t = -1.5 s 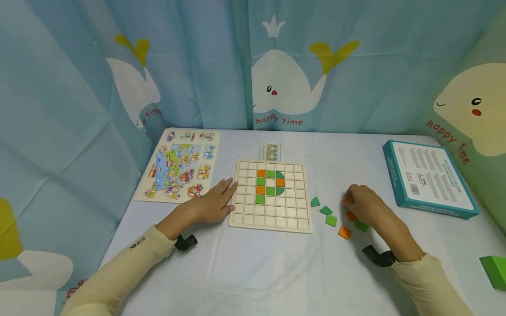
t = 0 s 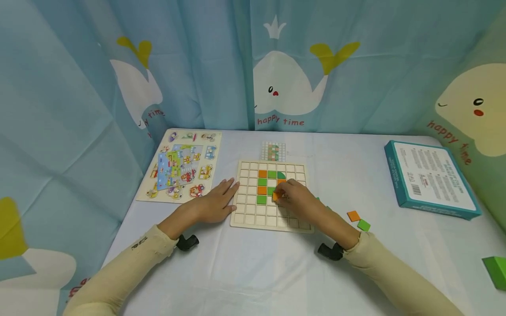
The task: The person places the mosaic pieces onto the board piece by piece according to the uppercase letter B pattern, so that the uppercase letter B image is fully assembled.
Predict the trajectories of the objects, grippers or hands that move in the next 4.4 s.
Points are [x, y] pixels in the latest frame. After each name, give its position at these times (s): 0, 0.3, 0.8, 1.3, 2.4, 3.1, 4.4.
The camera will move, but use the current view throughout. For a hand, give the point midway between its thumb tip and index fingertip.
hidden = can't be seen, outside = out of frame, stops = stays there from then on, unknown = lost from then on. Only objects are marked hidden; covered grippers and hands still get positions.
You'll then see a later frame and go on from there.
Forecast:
dark green quarter-circle tile: [317, 202] [317, 202] [317, 199] [316, 196] [318, 192] [286, 202] [281, 202]
right hand: [288, 199] [283, 205] [302, 200] [325, 199] [327, 193] [296, 204] [346, 204]

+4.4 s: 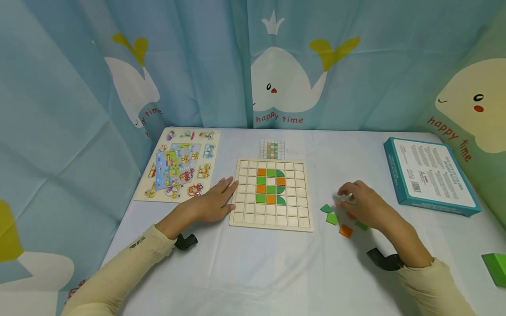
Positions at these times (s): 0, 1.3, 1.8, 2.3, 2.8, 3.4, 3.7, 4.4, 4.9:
orange square tile: [351, 215] [327, 191] [281, 200] [259, 209] stops
light green square tile: [332, 219] [332, 219] [332, 219] [332, 219] [332, 219] [332, 218] [329, 214] [321, 198] [287, 206]
right hand: [346, 202] [338, 193] [293, 201] [272, 213] [282, 211] [340, 221] [339, 218] [331, 201] [298, 209]

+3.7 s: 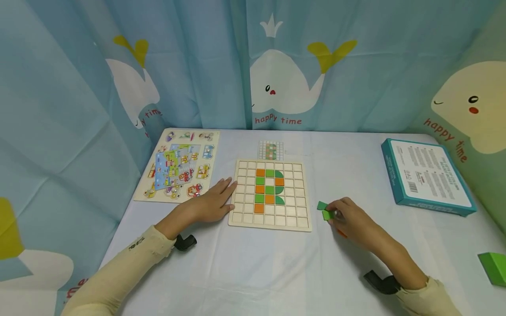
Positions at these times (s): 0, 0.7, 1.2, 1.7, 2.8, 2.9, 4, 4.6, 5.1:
light green square tile: [327, 214] [319, 198] [285, 206] [280, 210] stops
light green square tile: [361, 224] [361, 224] [361, 224] [361, 224] [361, 223] [361, 222] [314, 204] [265, 216] [258, 218]
right hand: [337, 218] [329, 201] [297, 208] [293, 213] [374, 223] [374, 223] [326, 205] [276, 219] [272, 223]

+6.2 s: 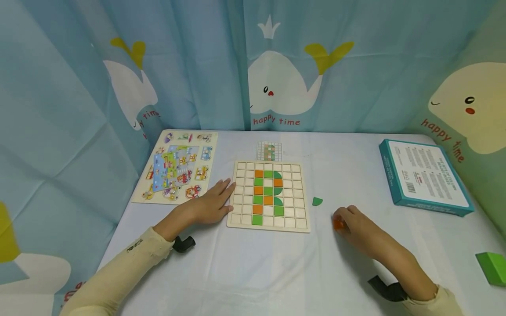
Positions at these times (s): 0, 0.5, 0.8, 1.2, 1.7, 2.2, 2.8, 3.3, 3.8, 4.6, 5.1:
orange square tile: [338, 224] [330, 216] [318, 206] [281, 212] [267, 220] stops
dark green quarter-circle tile: [317, 201] [317, 201] [317, 201] [317, 201] [317, 201] [317, 201] [317, 201] [317, 200] [315, 200] [289, 216] hidden
right hand: [347, 227] [342, 219] [327, 210] [293, 215] [279, 223] [283, 223] [327, 204] [324, 203] [324, 202] [298, 219] unknown

